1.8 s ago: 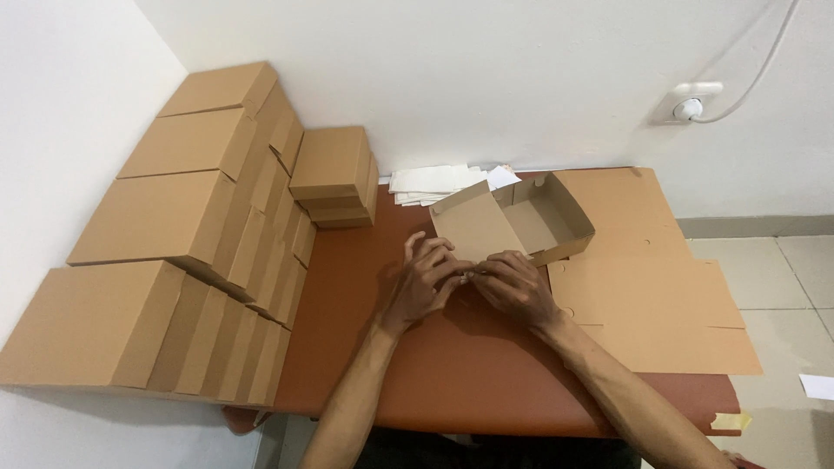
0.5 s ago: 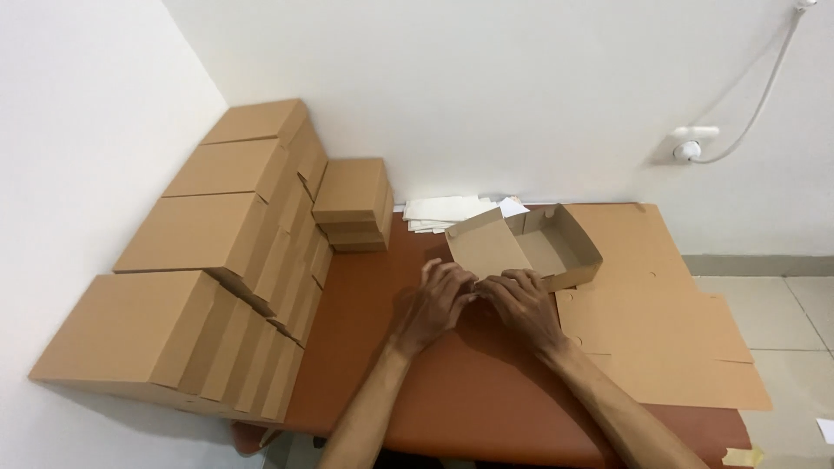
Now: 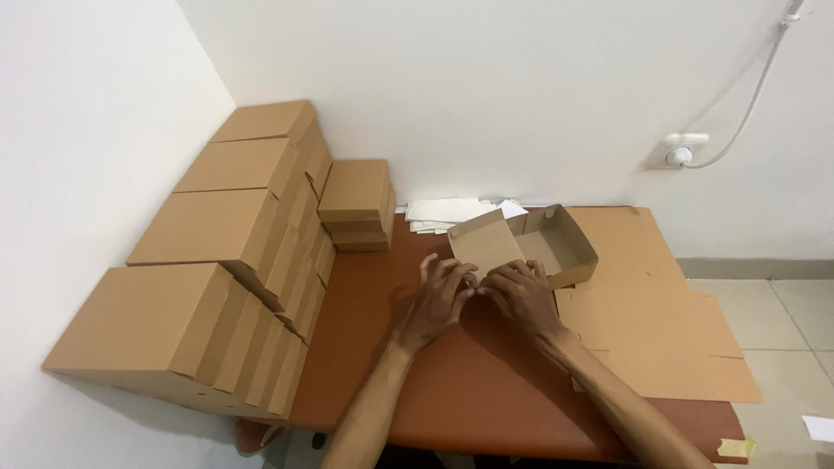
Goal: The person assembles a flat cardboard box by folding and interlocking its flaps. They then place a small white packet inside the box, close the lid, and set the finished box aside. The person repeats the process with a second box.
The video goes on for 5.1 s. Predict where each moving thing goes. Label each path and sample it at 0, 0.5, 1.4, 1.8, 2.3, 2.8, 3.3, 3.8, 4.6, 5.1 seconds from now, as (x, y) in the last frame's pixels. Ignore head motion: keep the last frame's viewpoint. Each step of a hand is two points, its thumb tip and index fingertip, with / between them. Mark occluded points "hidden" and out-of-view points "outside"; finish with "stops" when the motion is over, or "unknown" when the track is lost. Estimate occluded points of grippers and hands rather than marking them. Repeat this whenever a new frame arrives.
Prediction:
brown cardboard box with hinged lid: (524, 249) (475, 284) (481, 302) (479, 304) (481, 304) (485, 307) (487, 308) (481, 303) stops
small printed card with white back: (512, 208) (512, 208) (512, 208) (513, 213) (520, 196) (487, 318) (495, 319) stops
white paper packet: (444, 210) (444, 210) (444, 210) (444, 210) (444, 210) (444, 210) (436, 210) (434, 206) (477, 325) (477, 325)
left hand: (474, 289)/(478, 270) (391, 284)/(413, 281) (432, 251)/(432, 239) (430, 253)/(432, 242) (432, 253)/(432, 241) (432, 255)/(432, 244) (435, 257)/(435, 246) (433, 254)/(432, 243) (438, 253)/(424, 220) (435, 283)/(450, 255)
right hand: (482, 288)/(485, 286) (547, 265)/(549, 259) (537, 239)/(528, 254) (516, 235)/(521, 214) (528, 217)/(530, 207) (493, 302)/(489, 292) (460, 226)/(460, 212) (458, 196)/(455, 198) (524, 283)/(533, 240) (535, 290)/(526, 268)

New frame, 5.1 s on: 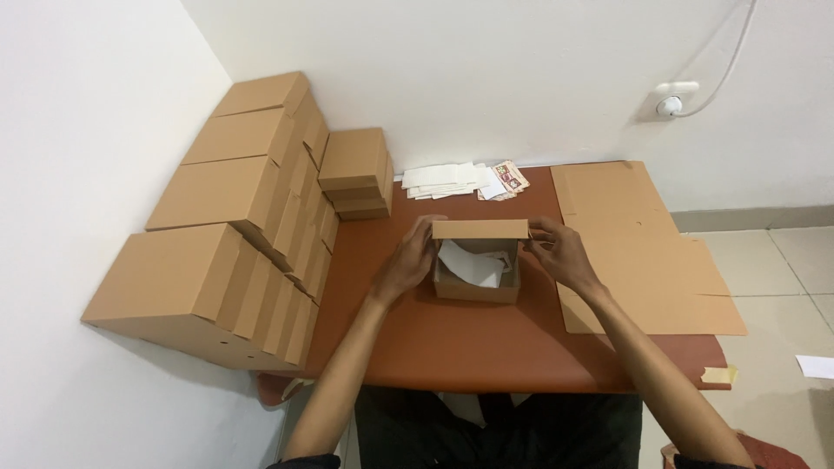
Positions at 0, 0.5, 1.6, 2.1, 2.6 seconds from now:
brown cardboard box with hinged lid: (478, 258) (479, 262) (479, 265) (478, 275) (402, 217)
left hand: (434, 241)/(446, 213) (428, 275)/(445, 233) (452, 300)/(433, 259) (459, 319)/(450, 283) (422, 264)/(367, 219)
right hand: (530, 243)/(520, 223) (535, 266)/(513, 234) (502, 291)/(513, 257) (508, 307)/(511, 272) (523, 316)/(525, 283)

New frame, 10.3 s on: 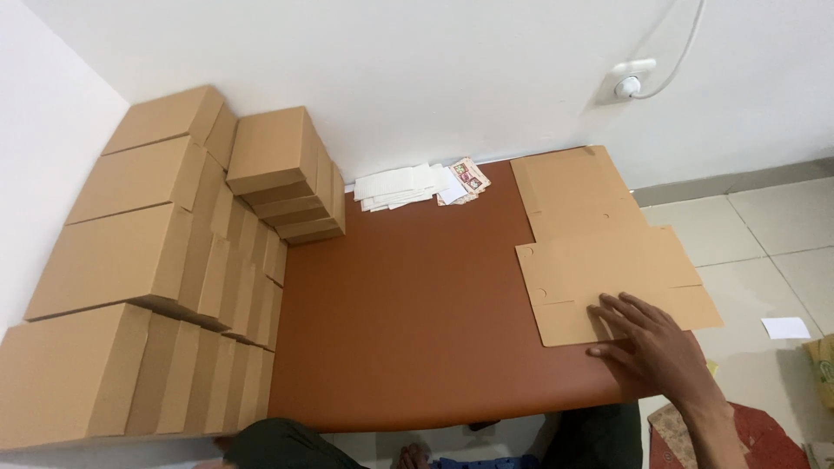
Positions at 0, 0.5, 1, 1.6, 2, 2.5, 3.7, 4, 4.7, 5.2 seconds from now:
flat die-cut cardboard box blank: (615, 284) (618, 286) (618, 281) (633, 169) (585, 173) (471, 269) (453, 242) stops
left hand: (316, 462)/(322, 449) (478, 434)/(492, 394) (438, 371)/(450, 329) (437, 269)/(430, 263) (403, 236)/(418, 237) (410, 240)/(408, 233) (411, 249)/(382, 207) (418, 243)/(396, 219) (425, 258)/(422, 247) (420, 280)/(414, 233)
right hand: (594, 353)/(594, 305) (606, 342)/(595, 317) (603, 338)/(597, 306) (655, 142)/(652, 155) (576, 61)/(577, 14) (445, 179)/(434, 151) (494, 216)/(498, 199) (482, 226)/(477, 216) (477, 255)/(476, 245) (494, 260)/(478, 230)

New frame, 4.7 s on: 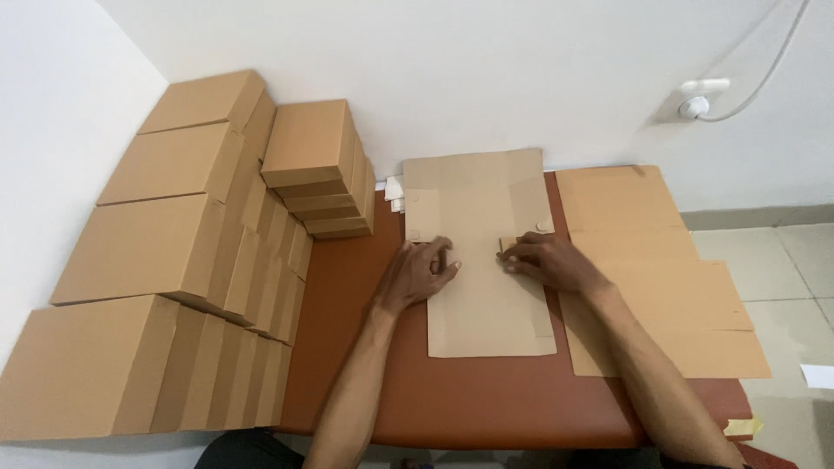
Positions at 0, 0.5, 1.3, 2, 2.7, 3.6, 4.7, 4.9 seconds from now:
flat die-cut cardboard box blank: (482, 253) (485, 255) (480, 255) (488, 224) (484, 227) stops
left hand: (453, 267)/(451, 255) (447, 289)/(444, 239) (438, 272)/(441, 241) (451, 276)/(426, 218) (458, 277)/(456, 255) (437, 292)/(442, 258) (445, 309)/(442, 273) (442, 309)/(448, 290)
right hand: (507, 268)/(507, 257) (525, 275)/(511, 241) (529, 268)/(522, 256) (520, 237)/(521, 221) (512, 272)/(507, 260) (538, 326)/(512, 268) (519, 314)/(536, 282) (517, 320)/(530, 287)

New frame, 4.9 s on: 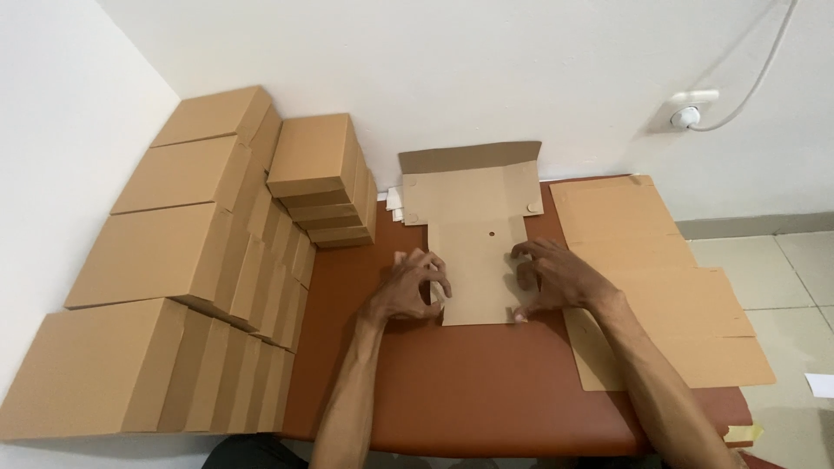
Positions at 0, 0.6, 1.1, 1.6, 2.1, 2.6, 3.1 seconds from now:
left hand: (441, 316)/(446, 296) (444, 308)/(433, 305) (476, 307)/(446, 284) (462, 289)/(435, 235) (439, 269)/(452, 240) (420, 255)/(440, 249) (430, 253)/(432, 246)
right hand: (514, 326)/(527, 293) (521, 305)/(533, 303) (494, 301)/(508, 284) (490, 280)/(503, 233) (491, 267)/(485, 245) (536, 259)/(508, 252) (523, 252)/(524, 246)

